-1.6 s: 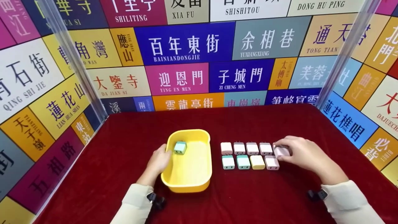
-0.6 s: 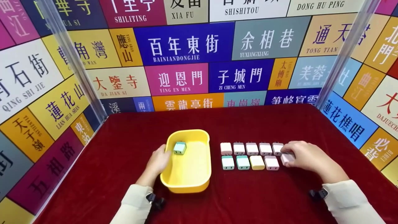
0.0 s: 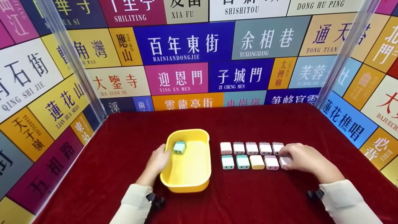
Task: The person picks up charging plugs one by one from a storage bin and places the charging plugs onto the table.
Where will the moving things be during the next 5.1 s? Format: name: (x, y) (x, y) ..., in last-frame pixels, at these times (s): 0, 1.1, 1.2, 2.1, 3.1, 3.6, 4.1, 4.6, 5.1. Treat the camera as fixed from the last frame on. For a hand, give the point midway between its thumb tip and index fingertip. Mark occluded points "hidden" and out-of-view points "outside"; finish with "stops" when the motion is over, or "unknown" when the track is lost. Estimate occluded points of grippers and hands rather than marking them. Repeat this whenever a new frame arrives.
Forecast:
right hand: (285, 158) (285, 160) (285, 160) (286, 161) (286, 162) (286, 150) (271, 153) (249, 150) (223, 146)

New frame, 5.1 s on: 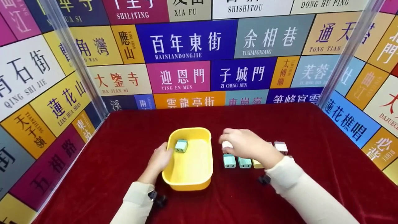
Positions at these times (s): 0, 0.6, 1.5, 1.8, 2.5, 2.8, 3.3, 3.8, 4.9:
mint green charging plug: (181, 146) (181, 146) (181, 146) (180, 146) (181, 153) (181, 154) (184, 159) (187, 165) (190, 164)
right hand: (225, 145) (197, 147) (184, 151) (183, 151) (185, 153) (184, 152) (188, 155) (190, 162) (192, 162)

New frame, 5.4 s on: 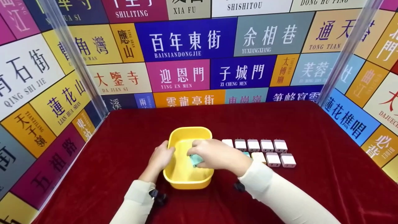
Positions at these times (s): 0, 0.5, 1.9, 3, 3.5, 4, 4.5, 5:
mint green charging plug: (196, 160) (203, 164) (228, 177) (233, 178) stops
right hand: (197, 159) (204, 163) (228, 175) (234, 177) stops

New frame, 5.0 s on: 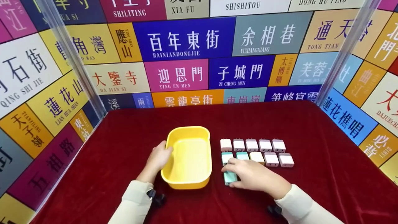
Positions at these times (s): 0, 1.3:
right hand: (230, 176) (256, 132)

